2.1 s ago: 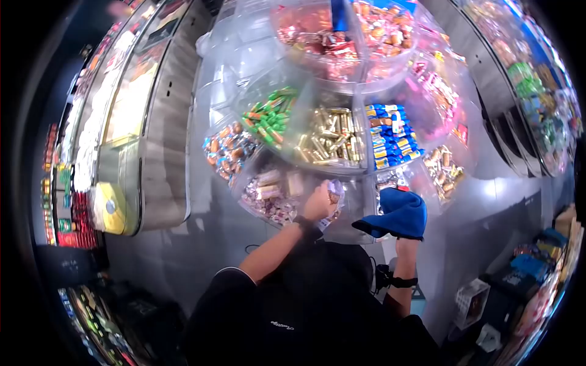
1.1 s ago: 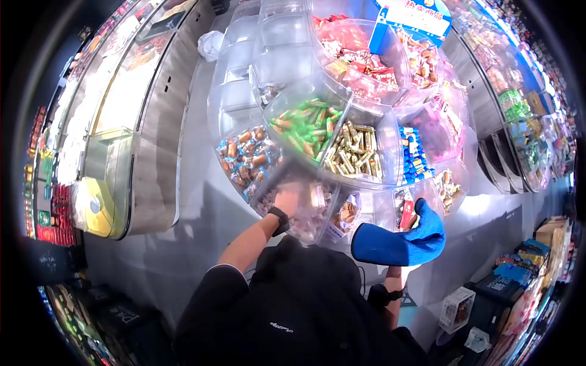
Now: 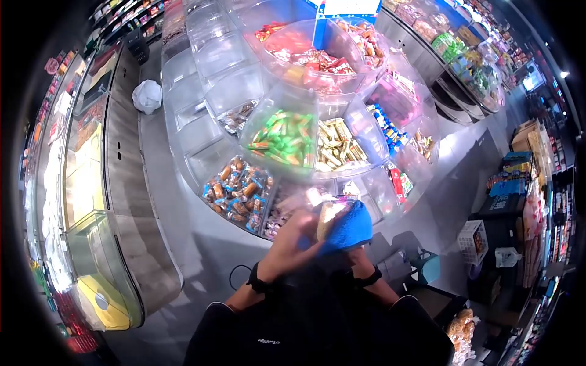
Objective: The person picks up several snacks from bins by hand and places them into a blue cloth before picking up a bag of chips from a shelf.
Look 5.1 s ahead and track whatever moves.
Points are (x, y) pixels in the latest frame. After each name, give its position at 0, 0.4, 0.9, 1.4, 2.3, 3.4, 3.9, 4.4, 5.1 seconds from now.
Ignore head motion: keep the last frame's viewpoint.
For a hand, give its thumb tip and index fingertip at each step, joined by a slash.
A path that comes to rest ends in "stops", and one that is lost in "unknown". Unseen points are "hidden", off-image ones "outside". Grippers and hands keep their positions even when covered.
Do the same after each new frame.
blue cloth: (349, 227) (373, 228) (377, 236) (398, 219) (410, 247) (411, 202) (412, 213) (394, 218) (282, 224)
pale cake in clear and purple wrapper: (330, 217) (345, 212) (365, 202) (368, 206) (400, 222) (300, 208) hidden hidden hidden
left hand: (322, 241)/(321, 222) (342, 231)/(338, 209) (371, 227)/(360, 196) (372, 231)/(358, 209) (395, 248)/(381, 228) (310, 220)/(304, 216) (293, 213)/(292, 201) (297, 218)/(287, 210) (267, 234)/(263, 200)
right hand: (330, 228)/(333, 212) (346, 228)/(351, 209) (366, 233)/(364, 219) (382, 226)/(382, 200) (401, 255)/(392, 230) (418, 199)/(412, 193) (419, 203)/(413, 197) (402, 225)/(403, 216) (272, 215)/(287, 199)

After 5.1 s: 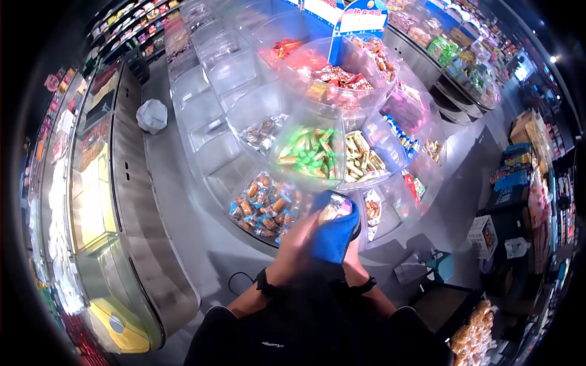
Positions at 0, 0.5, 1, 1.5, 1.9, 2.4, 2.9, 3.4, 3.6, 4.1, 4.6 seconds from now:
blue cloth: (333, 232) (345, 252) (315, 251) (361, 248) (415, 232) (441, 221) (448, 210) (408, 211) (411, 203) (418, 208) (402, 212)
pale cake in clear and purple wrapper: (335, 210) (311, 242) (311, 239) (327, 240) (328, 225) hidden hidden hidden hidden hidden hidden
pale cake in clear and purple wrapper: hidden hidden (342, 209) (342, 209) (342, 209) (342, 209) (345, 210) (407, 197) (409, 191) (398, 211) (400, 202)
left hand: (323, 243)/(320, 211) (291, 244)/(300, 228) (296, 257)/(296, 218) (318, 251)/(331, 234) (326, 236)/(318, 226) (351, 219)/(340, 207) (352, 217)/(340, 212) (404, 216)/(409, 202) (403, 211)/(409, 197) (394, 223)/(394, 204) (397, 208)/(399, 199)
right hand: (324, 225)/(335, 209) (329, 246)/(338, 222) (307, 260)/(317, 220) (368, 237)/(369, 225) (415, 227)/(414, 217) (440, 217)/(438, 206) (440, 207)/(436, 191) (407, 217)/(398, 200) (408, 203)/(405, 188) (409, 206)/(409, 189) (391, 219)/(398, 191)

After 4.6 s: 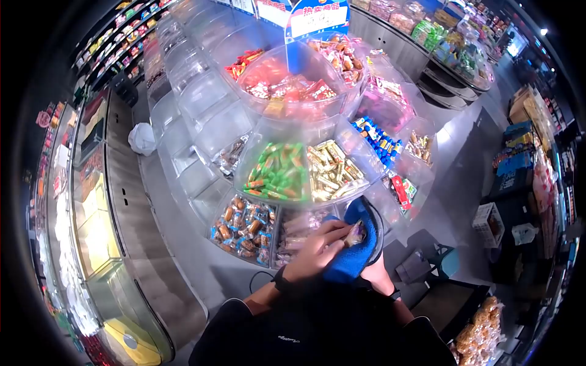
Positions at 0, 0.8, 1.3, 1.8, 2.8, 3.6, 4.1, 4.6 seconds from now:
blue cloth: (357, 245) (331, 260) (396, 219) (433, 195) (435, 175) (391, 218) (353, 267) (350, 282)
pale cake in clear and purple wrapper: (353, 235) (305, 244) hidden hidden hidden hidden hidden hidden
gold wrapped snack stick: hidden hidden hidden hidden (379, 161) (375, 232) (347, 260) (330, 278)
left hand: (347, 244)/(353, 231) (296, 243)/(293, 233) (309, 242)/(303, 234) (340, 183)/(333, 179) (387, 171)/(377, 165) (365, 250)/(360, 233) (337, 285)/(323, 264) (312, 287)/(313, 269)
right hand: (342, 255)/(354, 221) (329, 267)/(325, 244) (392, 214)/(393, 201) (442, 186)/(426, 180) (427, 177)/(420, 164) (381, 230)/(367, 217) (326, 277)/(320, 250) (324, 278)/(314, 261)

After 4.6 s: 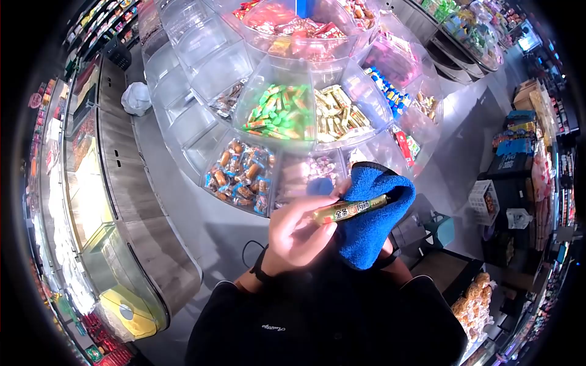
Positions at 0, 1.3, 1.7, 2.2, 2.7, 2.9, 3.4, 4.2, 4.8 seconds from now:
blue cloth: (372, 217) (362, 211) (372, 188) (436, 165) (426, 153) (417, 151) (418, 155) (284, 188) (210, 200)
gold wrapped snack stick: (351, 210) hidden (372, 179) (365, 147) hidden hidden hidden hidden hidden
green and orange snack stick: hidden hidden hidden hidden hidden hidden hidden (292, 178) (209, 201)
left hand: (327, 222)/(330, 198) (333, 216)/(333, 212) (357, 209)/(354, 196) (362, 156)/(354, 160) (331, 135)/(330, 132) (287, 140)/(285, 138) (298, 134)/(285, 128) (274, 202)/(279, 185) (200, 216)/(202, 203)
right hand: (342, 211)/(330, 192) (341, 211)/(347, 191) (361, 189)/(367, 167) (447, 164)/(435, 149) (443, 145)/(423, 135) (431, 138)/(412, 129) (405, 146)/(407, 142) (278, 189)/(281, 179) (200, 198)/(208, 177)

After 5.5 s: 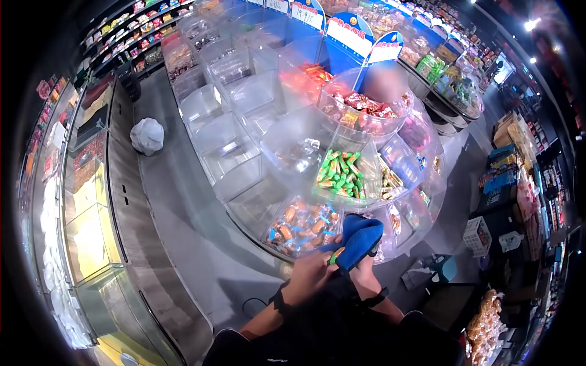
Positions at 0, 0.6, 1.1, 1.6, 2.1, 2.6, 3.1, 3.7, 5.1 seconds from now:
blue cloth: (358, 240) (348, 248) (353, 251) (379, 236) (412, 214) (425, 213) (430, 212) (402, 205) (417, 219)
green and orange snack stick: (337, 255) (322, 254) (345, 250) (361, 238) (358, 183) hidden hidden hidden hidden
green and orange snack stick: hidden hidden hidden hidden hidden hidden hidden (408, 213) (351, 179)
left hand: (338, 267)/(336, 257) (324, 259)/(321, 246) (353, 258)/(345, 244) (364, 242)/(354, 225) (362, 189)/(357, 190) (348, 194)/(348, 186) (359, 178)/(355, 174) (409, 220)/(405, 211) (347, 181)/(344, 177)
right hand: (338, 254)/(340, 242) (341, 247)/(340, 238) (342, 259)/(338, 240) (370, 237)/(370, 224) (403, 222)/(404, 210) (423, 219)/(423, 212) (427, 217)/(425, 211) (400, 206)/(395, 200) (424, 220)/(415, 217)

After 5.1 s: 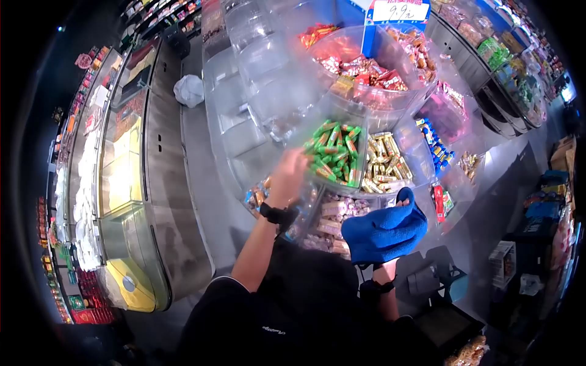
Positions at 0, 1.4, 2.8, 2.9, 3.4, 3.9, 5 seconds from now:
blue cloth: (385, 231) (233, 185) (205, 211) (207, 214) (217, 224) (251, 234) (315, 231)
brown snack in clear and blue wrapper: hidden (230, 189) (206, 198) (202, 199) (195, 198) (207, 208) hidden
left hand: (304, 160)/(303, 154) (225, 197)/(226, 180) (198, 205)/(204, 194) (198, 204)/(200, 189) (195, 210)/(197, 192) (207, 213)/(211, 202) (267, 131)/(268, 128)
right hand: (394, 237)/(385, 227) (228, 174)/(235, 169) (204, 198)/(214, 187) (204, 201)/(214, 188) (210, 212)/(221, 199) (241, 224)/(256, 214) (311, 217)/(336, 220)

